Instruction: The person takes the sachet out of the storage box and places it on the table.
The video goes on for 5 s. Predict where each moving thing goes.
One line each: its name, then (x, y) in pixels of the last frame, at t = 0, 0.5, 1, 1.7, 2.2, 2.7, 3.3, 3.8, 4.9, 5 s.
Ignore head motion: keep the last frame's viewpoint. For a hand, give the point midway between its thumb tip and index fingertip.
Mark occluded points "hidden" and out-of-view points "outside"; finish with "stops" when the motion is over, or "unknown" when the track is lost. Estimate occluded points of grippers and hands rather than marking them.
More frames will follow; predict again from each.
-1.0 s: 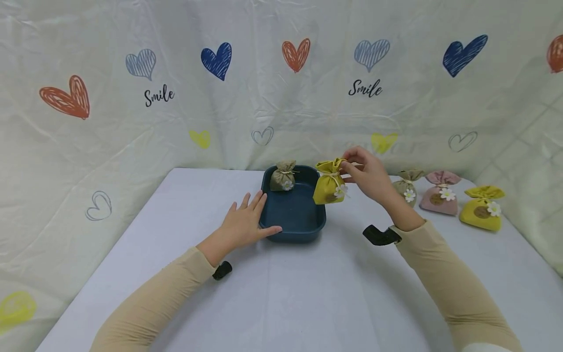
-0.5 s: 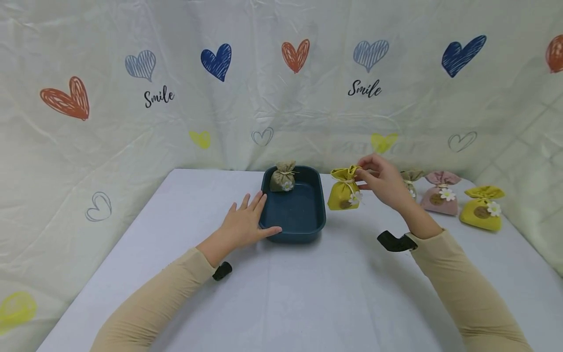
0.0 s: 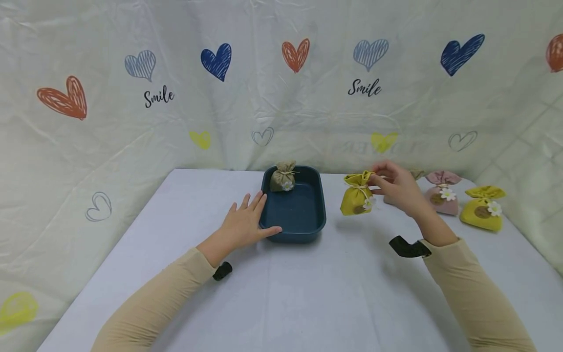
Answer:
yellow sachet with white flower: (357, 196) (373, 199) (388, 205) (412, 210) (415, 216) (415, 216) (414, 215) (412, 214) stops
right hand: (379, 173) (396, 179) (412, 186) (437, 193) (439, 198) (439, 199) (436, 197) (433, 196) (438, 189) (438, 188)

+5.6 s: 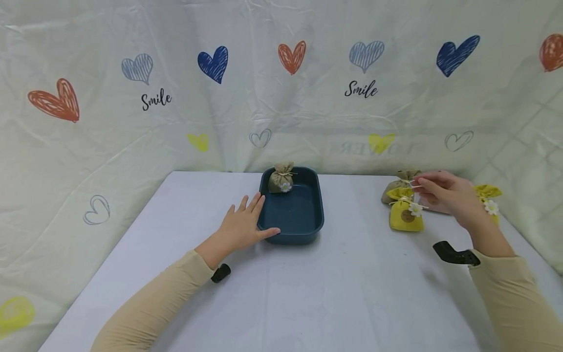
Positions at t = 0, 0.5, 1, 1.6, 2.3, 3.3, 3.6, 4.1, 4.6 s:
right hand: (424, 183) (400, 175) (378, 167) (354, 159) (326, 161) (306, 162) (299, 163) (303, 161) (297, 167)

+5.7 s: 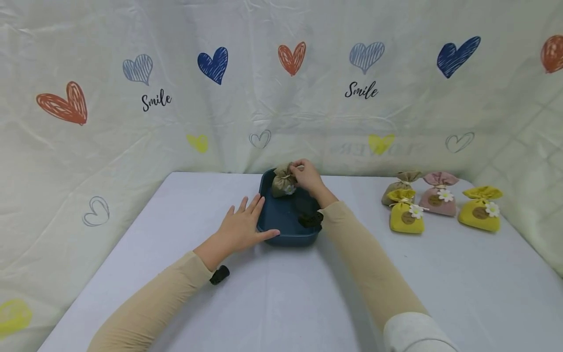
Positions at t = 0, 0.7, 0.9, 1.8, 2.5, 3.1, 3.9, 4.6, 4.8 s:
beige sachet with white flower: (284, 181) (286, 178) (286, 179) (294, 183) (304, 184) (320, 187) (350, 191) (377, 194) (382, 195)
right hand: (298, 166) (301, 162) (302, 162) (307, 163) (320, 164) (339, 167) (372, 170) (401, 175) (407, 176)

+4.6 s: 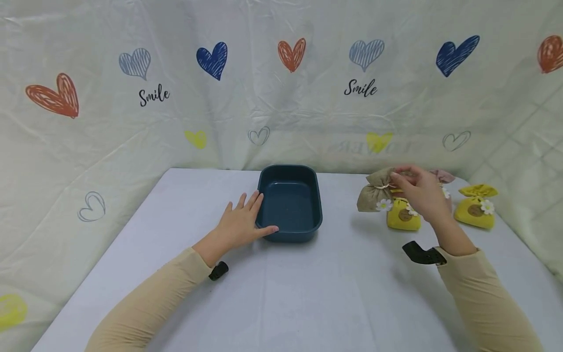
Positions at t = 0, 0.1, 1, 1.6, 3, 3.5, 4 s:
beige sachet with white flower: (376, 192) (382, 193) (421, 195) (441, 197) (454, 220) hidden hidden
right hand: (401, 173) (407, 174) (447, 176) (470, 180) (482, 206) unknown

